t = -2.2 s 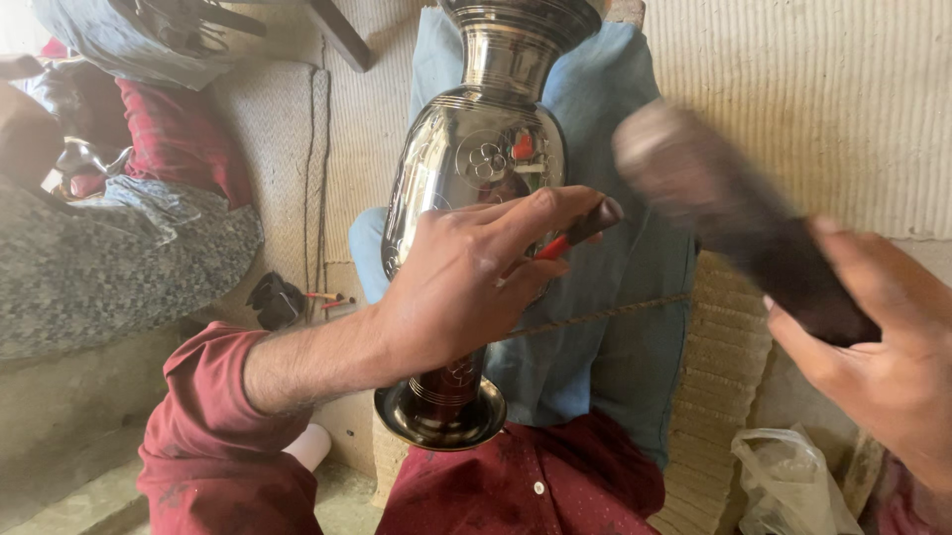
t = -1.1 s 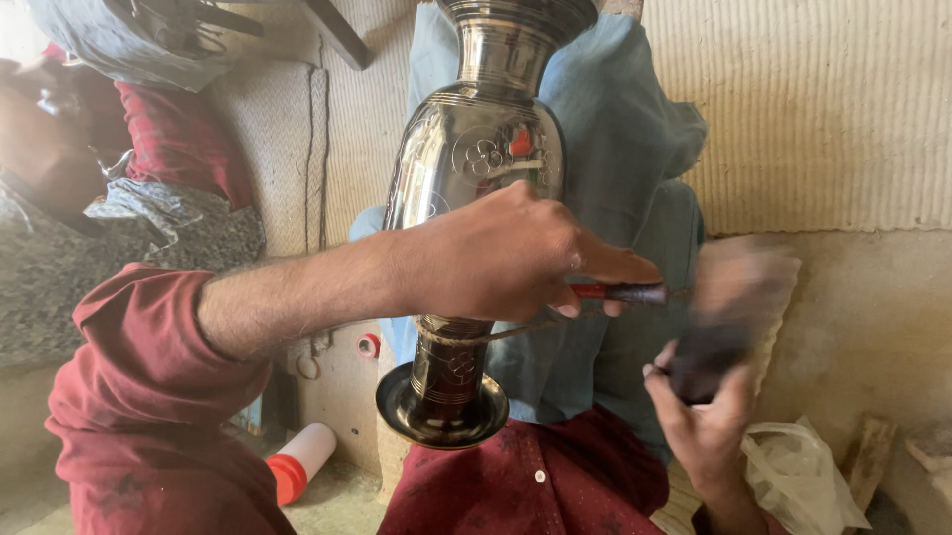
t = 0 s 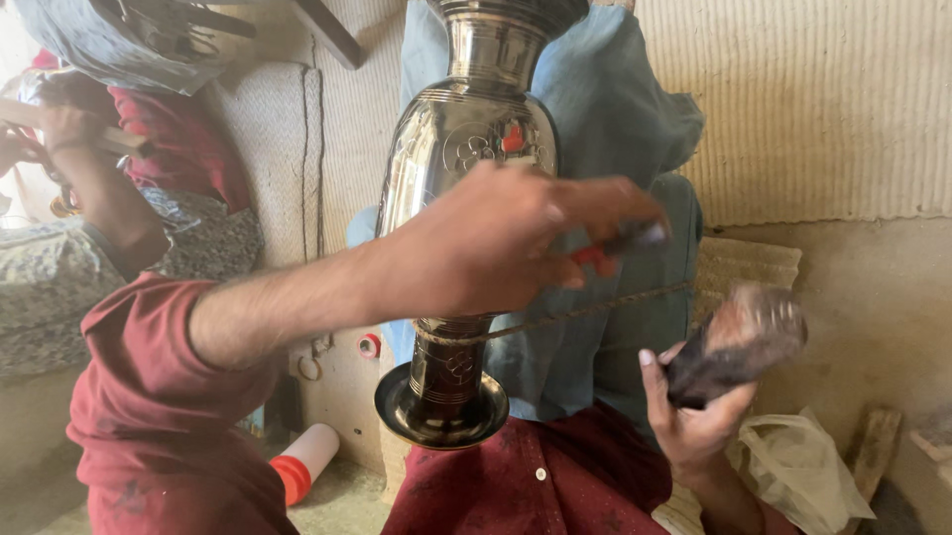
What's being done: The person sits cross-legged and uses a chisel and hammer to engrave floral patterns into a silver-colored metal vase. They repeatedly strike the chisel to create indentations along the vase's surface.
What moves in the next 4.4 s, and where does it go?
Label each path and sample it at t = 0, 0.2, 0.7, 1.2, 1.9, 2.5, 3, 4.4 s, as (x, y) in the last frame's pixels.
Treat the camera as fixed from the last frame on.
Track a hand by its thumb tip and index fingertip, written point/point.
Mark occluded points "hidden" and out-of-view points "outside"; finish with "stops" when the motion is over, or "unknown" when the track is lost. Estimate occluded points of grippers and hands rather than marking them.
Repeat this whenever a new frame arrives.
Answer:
chisel with red band: (610, 248) (585, 236) (592, 243) (566, 233) (501, 256) (574, 255) (605, 305) (545, 257)
dark wooden mallet stick: (732, 349) (737, 303) (830, 287) (743, 206) (704, 196) (729, 242) (814, 347) (812, 225)
left hand: (581, 270)/(653, 227) (557, 268)/(621, 190) (570, 283)/(643, 206) (538, 258)/(593, 176) (513, 262)/(498, 205) (553, 284)/(609, 221) (574, 324)/(652, 285) (533, 268)/(560, 214)
right hand: (655, 357)/(735, 332) (678, 334)/(756, 304) (726, 316)/(868, 259) (711, 291)/(741, 233) (823, 270)/(816, 163) (741, 321)/(787, 233) (685, 354)/(780, 326) (803, 334)/(816, 335)

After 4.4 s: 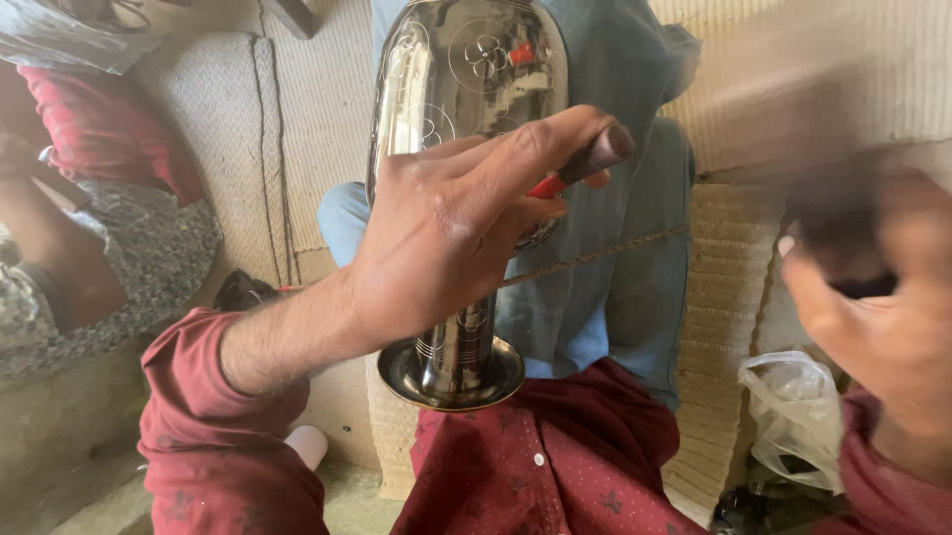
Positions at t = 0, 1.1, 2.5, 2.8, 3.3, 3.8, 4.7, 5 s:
chisel with red band: (562, 177) hidden (539, 195) (560, 201) (614, 243) (604, 276) stops
dark wooden mallet stick: (811, 149) (669, 207) (807, 150) (723, 180) (802, 247) (686, 301) (775, 325) (760, 354)
left hand: (544, 199)/(586, 112) (498, 217)/(479, 178) (545, 206)/(539, 155) (549, 208)/(588, 154) (578, 266)/(661, 228) (574, 283)/(666, 276) (575, 288)/(677, 275) (577, 285)/(672, 283)
right hand: (808, 262)/(822, 260) (835, 275)/(790, 227) (835, 248)/(853, 123) (780, 270)/(821, 164) (679, 305)/(775, 264) (631, 314)/(720, 305) (654, 306)/(738, 315) (647, 314)/(738, 337)

